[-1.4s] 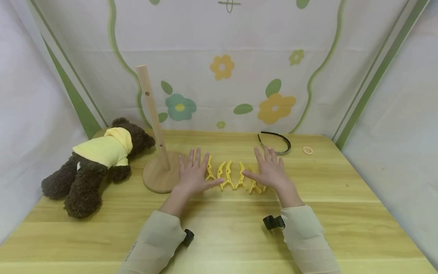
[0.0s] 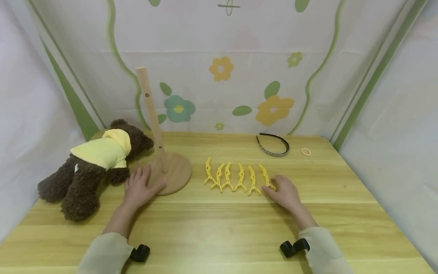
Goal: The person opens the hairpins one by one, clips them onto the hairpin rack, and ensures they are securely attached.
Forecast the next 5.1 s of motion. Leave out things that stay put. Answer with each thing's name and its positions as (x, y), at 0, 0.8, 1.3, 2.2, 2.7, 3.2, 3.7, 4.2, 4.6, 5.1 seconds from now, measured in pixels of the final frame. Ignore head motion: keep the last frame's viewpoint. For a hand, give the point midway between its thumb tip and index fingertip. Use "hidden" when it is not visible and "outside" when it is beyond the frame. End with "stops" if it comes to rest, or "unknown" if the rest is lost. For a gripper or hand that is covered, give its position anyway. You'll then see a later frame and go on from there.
yellow hair clip: (266, 177) (268, 177) (268, 171) (213, 147) (185, 155) (171, 161) (166, 161) stops
right hand: (268, 184) (274, 188) (278, 178) (223, 150) (195, 157) (181, 161) (177, 161) (177, 159) (182, 155) (228, 162)

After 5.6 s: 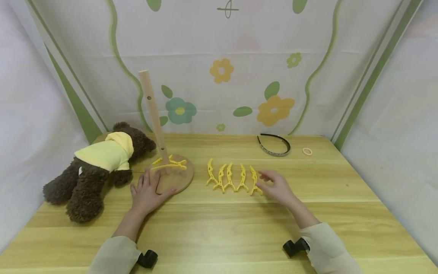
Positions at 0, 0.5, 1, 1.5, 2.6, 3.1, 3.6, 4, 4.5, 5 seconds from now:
yellow hair clip: (255, 180) (254, 179) (255, 178) (259, 177) (234, 145) (202, 144) (174, 149) (166, 151) stops
right hand: (257, 180) (261, 190) (261, 190) (269, 186) (246, 148) (213, 149) (185, 152) (178, 154) (176, 154) (179, 148)

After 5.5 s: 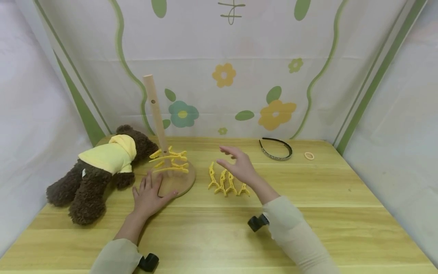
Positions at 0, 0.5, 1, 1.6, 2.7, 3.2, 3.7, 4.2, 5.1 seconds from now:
yellow hair clip: (244, 186) (244, 186) (245, 180) (247, 178) (235, 148) (202, 143) (177, 142) (168, 142) (167, 143)
right hand: (217, 154) (244, 179) (247, 191) (253, 191) (247, 152) (215, 148) (189, 146) (179, 145) (183, 139)

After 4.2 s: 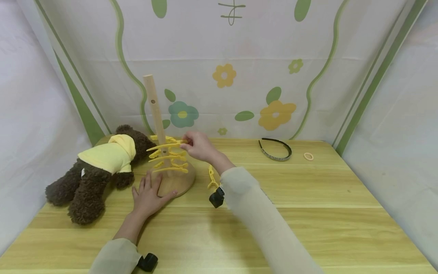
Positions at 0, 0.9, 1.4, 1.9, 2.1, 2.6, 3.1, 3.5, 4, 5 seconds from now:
yellow hair clip: (230, 180) (230, 180) (230, 180) (230, 180) (229, 180) (235, 178) (239, 176) (244, 167) (243, 144) (176, 129)
right hand: (179, 145) (183, 139) (224, 160) (232, 190) (233, 192) (243, 185) (249, 181) (256, 172) (258, 146) (192, 128)

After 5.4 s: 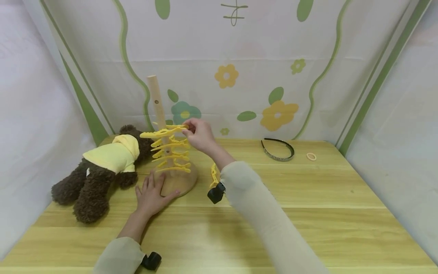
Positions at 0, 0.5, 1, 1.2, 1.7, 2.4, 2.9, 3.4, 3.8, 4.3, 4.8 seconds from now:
yellow hair clip: (223, 180) (223, 180) (223, 180) (223, 180) (223, 180) (225, 179) (229, 178) (240, 166) (240, 139) (218, 114) (176, 114)
right hand: (181, 129) (178, 128) (191, 129) (208, 145) (225, 187) (236, 185) (239, 185) (251, 167) (255, 138) (236, 113) (194, 111)

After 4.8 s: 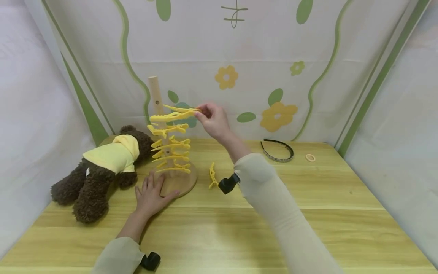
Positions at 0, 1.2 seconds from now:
yellow hair clip: (176, 115) (166, 116)
right hand: (194, 112) (177, 111)

